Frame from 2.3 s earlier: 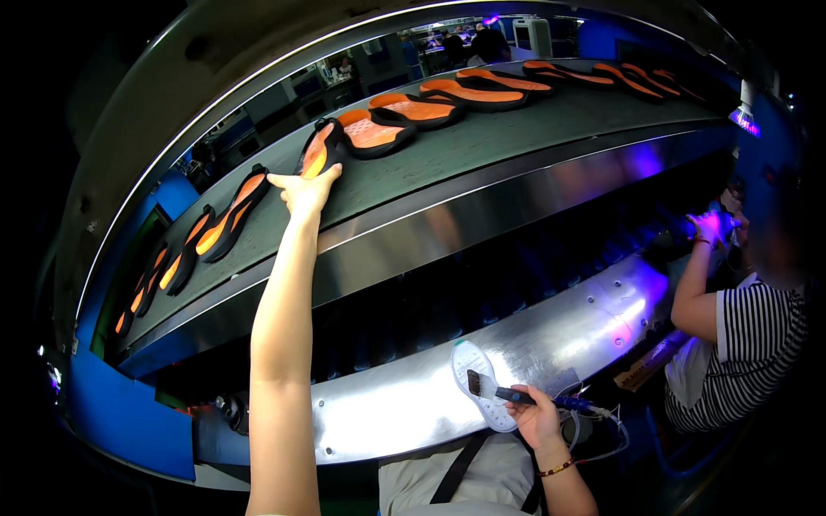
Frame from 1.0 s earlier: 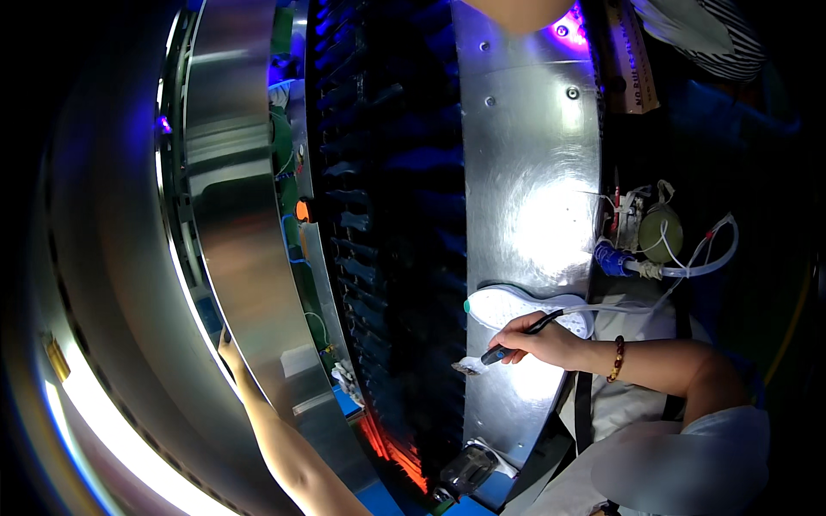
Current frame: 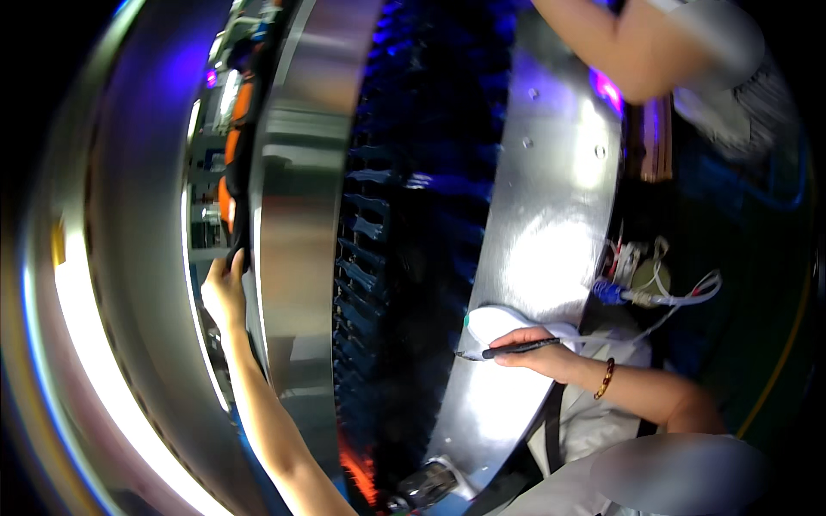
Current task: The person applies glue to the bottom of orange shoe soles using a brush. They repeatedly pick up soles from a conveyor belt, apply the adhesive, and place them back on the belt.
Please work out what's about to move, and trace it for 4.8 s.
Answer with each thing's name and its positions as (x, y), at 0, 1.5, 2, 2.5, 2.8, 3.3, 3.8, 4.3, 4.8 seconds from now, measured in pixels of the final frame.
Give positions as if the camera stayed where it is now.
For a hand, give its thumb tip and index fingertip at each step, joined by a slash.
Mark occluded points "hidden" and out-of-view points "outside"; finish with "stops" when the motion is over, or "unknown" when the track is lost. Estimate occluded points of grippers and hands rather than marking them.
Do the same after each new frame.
black-handled glue brush: (501, 350) (553, 309) (557, 299) (551, 304) (537, 318) (486, 375) (425, 403) (440, 430) (421, 446)
orange sole with black rim: (232, 213) (502, 395) (508, 394) (509, 394) (497, 393) (476, 387) (460, 425) (456, 413) (460, 432)
left hand: (238, 254)/(228, 269) (487, 408)/(492, 393) (493, 408)/(499, 392) (488, 407)/(500, 388) (471, 403)/(486, 382) (442, 404)/(455, 371) (427, 433)/(435, 400) (421, 427)/(433, 384) (419, 438)/(420, 404)
right hand: (497, 361)/(490, 351) (557, 311)/(555, 296) (560, 297)/(558, 285) (555, 303)/(551, 292) (545, 319)/(539, 311) (493, 375)/(481, 369) (426, 402)/(418, 393) (446, 432)/(435, 427) (428, 448)/(420, 442)

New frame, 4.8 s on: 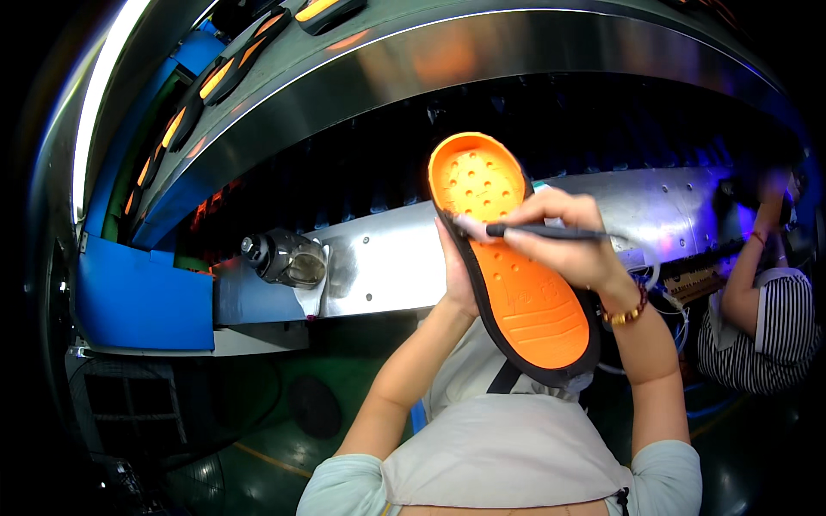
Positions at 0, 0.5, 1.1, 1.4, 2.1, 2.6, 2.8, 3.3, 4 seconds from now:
black-handled glue brush: (506, 230) (518, 290) (516, 315) (509, 309) (509, 249) (521, 252) (521, 249) (516, 244) (507, 245)
orange sole with black rim: (508, 258) (481, 232) (467, 225) (460, 227) (465, 233) (476, 231) (478, 232) (479, 233) (471, 233)
left hand: (431, 220)/(495, 194) (406, 215)/(461, 183) (392, 214)/(442, 181) (385, 219)/(431, 184) (385, 217)/(428, 182) (398, 220)/(452, 188) (398, 222)/(454, 190) (400, 211)/(444, 182) (393, 214)/(439, 181)
right hand: (515, 239)/(511, 225) (534, 296)/(527, 281) (528, 310)/(518, 296) (519, 317)/(511, 305) (515, 263)/(508, 244) (525, 269)/(520, 244) (527, 262)/(521, 243) (520, 255)/(509, 236) (511, 252)/(499, 239)

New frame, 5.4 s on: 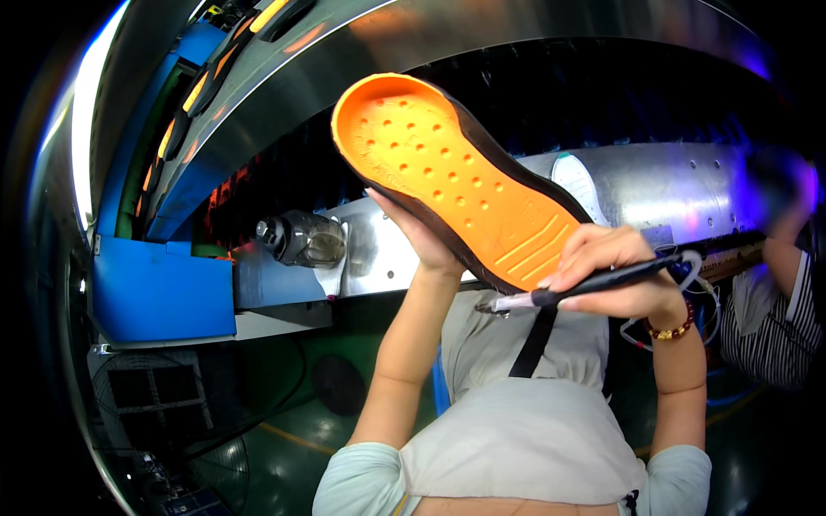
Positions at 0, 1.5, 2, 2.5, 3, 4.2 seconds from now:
black-handled glue brush: (549, 297) (550, 272) (562, 243) (542, 318) (521, 281) (591, 303)
orange sole with black rim: (465, 187) (463, 114) (464, 109) (485, 113) (509, 124) (529, 255)
left hand: (370, 193)/(422, 140) (383, 216)/(435, 160) (379, 195)/(422, 149) (383, 180)/(427, 149) (404, 179)/(441, 151) (443, 230)/(480, 231)
right hand: (569, 304)/(556, 286) (564, 286)/(562, 266) (571, 274)/(567, 253) (561, 318)/(550, 304) (544, 296)/(536, 278) (608, 319)/(598, 309)

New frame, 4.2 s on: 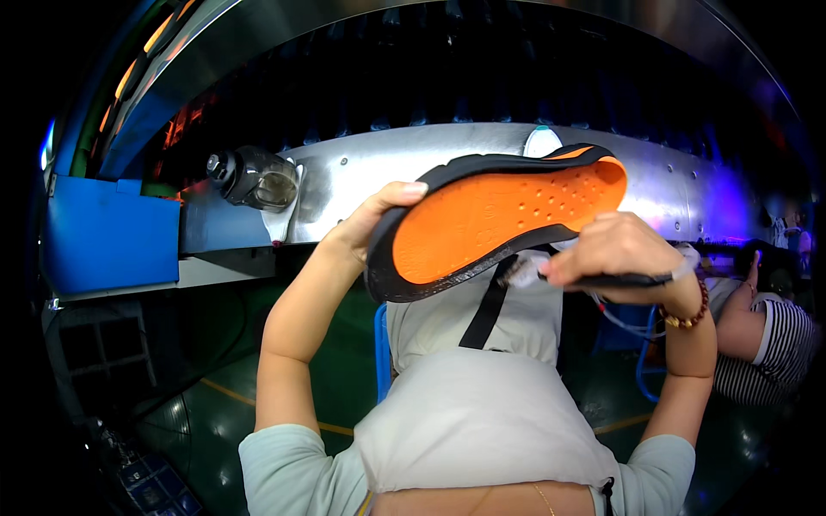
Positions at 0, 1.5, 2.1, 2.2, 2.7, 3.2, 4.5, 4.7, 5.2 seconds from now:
black-handled glue brush: (558, 273) (514, 246) (543, 245) (532, 227) (562, 257) (560, 231) (576, 260) (596, 238) (606, 259)
orange sole with black rim: (497, 217) (488, 184) (421, 133) (412, 125) (415, 124) (479, 90) (520, 208) (512, 211) (500, 216)
left hand: (409, 179)/(447, 185) (392, 157)/(479, 124) (324, 133)/(428, 64) (316, 132)/(421, 60) (315, 121)/(429, 56) (382, 158)/(469, 117) (472, 163)/(482, 193) (446, 159)/(460, 181) (402, 177)/(428, 191)
right hand: (573, 292)/(565, 281) (534, 256)/(524, 232) (554, 256)/(549, 236) (551, 247)/(548, 226) (576, 278)/(575, 252) (573, 244)/(571, 220) (597, 278)/(591, 264) (607, 258)/(605, 241) (617, 278)/(610, 270)

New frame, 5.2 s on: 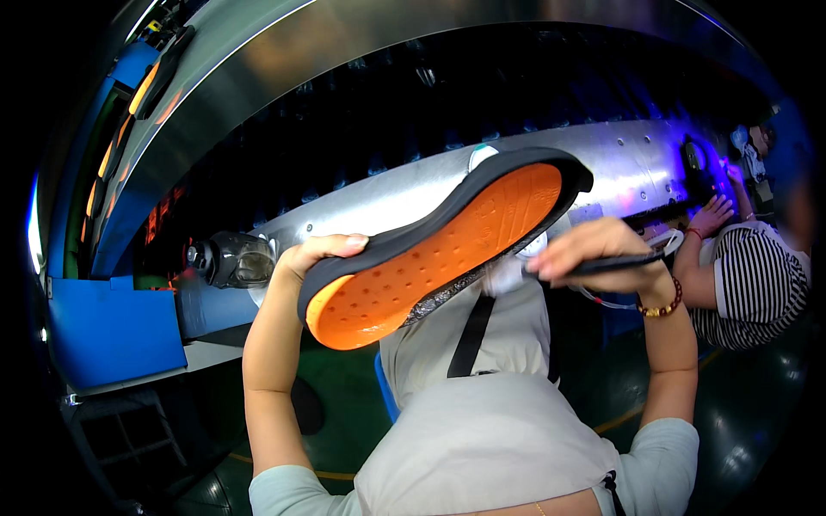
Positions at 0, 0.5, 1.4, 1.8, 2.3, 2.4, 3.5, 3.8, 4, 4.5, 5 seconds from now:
black-handled glue brush: (542, 268) (547, 260) (540, 195) (523, 197) (543, 215) (553, 208) (525, 223) (526, 223) (530, 220) (546, 210) (460, 170)
orange sole with black rim: (445, 250) (444, 248) (434, 224) (448, 230) (438, 245) (437, 242) (186, 46) stops
orange sole with black rim: hidden hidden hidden hidden outside outside outside outside (308, 11) (406, 259) (453, 248)
left hand: (343, 242)/(373, 246) (365, 248)/(384, 248) (378, 231)/(405, 229) (395, 237)/(426, 238) (381, 280)/(416, 272) (380, 283)/(409, 269) outside outside (182, 116)/(179, 84) (338, 253)/(409, 209) (375, 216)/(441, 187)
right hand: (559, 283)/(548, 278) (560, 268)/(548, 253) (556, 192)/(547, 189) (521, 200)/(520, 193) (554, 214)/(549, 207) (564, 208)/(559, 201) (535, 225)/(527, 221) (531, 233)/(527, 222) (532, 231)/(532, 217) (557, 214)/(553, 200) (468, 170)/(463, 158)

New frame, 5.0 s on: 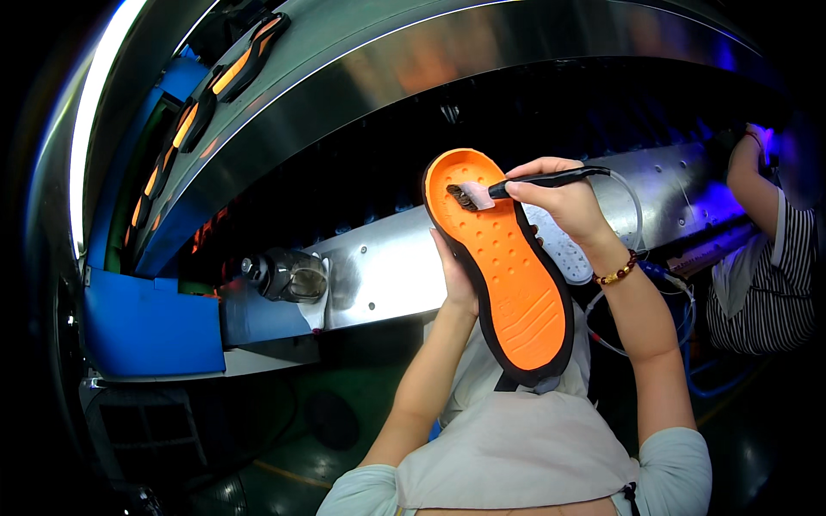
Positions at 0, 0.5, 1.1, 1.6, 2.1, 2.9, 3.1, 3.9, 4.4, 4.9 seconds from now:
black-handled glue brush: (506, 188) (528, 322) (504, 251) (533, 256) (561, 322) (503, 321) (513, 278) (513, 279) (544, 293) (578, 299)
orange sole with black rim: (499, 267) (454, 252) (482, 252) (435, 228) (416, 212) (454, 152) (455, 149) (499, 168) (533, 247) (518, 263)
left hand: (426, 234)/(488, 208) (389, 236)/(437, 206) (397, 235)/(444, 193) (334, 244)/(392, 165) (305, 212)/(367, 153) (385, 237)/(431, 187) (395, 225)/(432, 185) (402, 215)/(451, 189) (465, 228)/(498, 239) (444, 248)/(477, 259)
right hand: (513, 188)/(509, 177) (536, 330)/(529, 321) (523, 260)/(516, 243) (549, 273)/(544, 252) (581, 329)/(573, 313) (523, 334)/(521, 316) (533, 303)/(534, 288) (533, 296)/(526, 282) (561, 300)/(549, 294) (590, 302)/(582, 298)

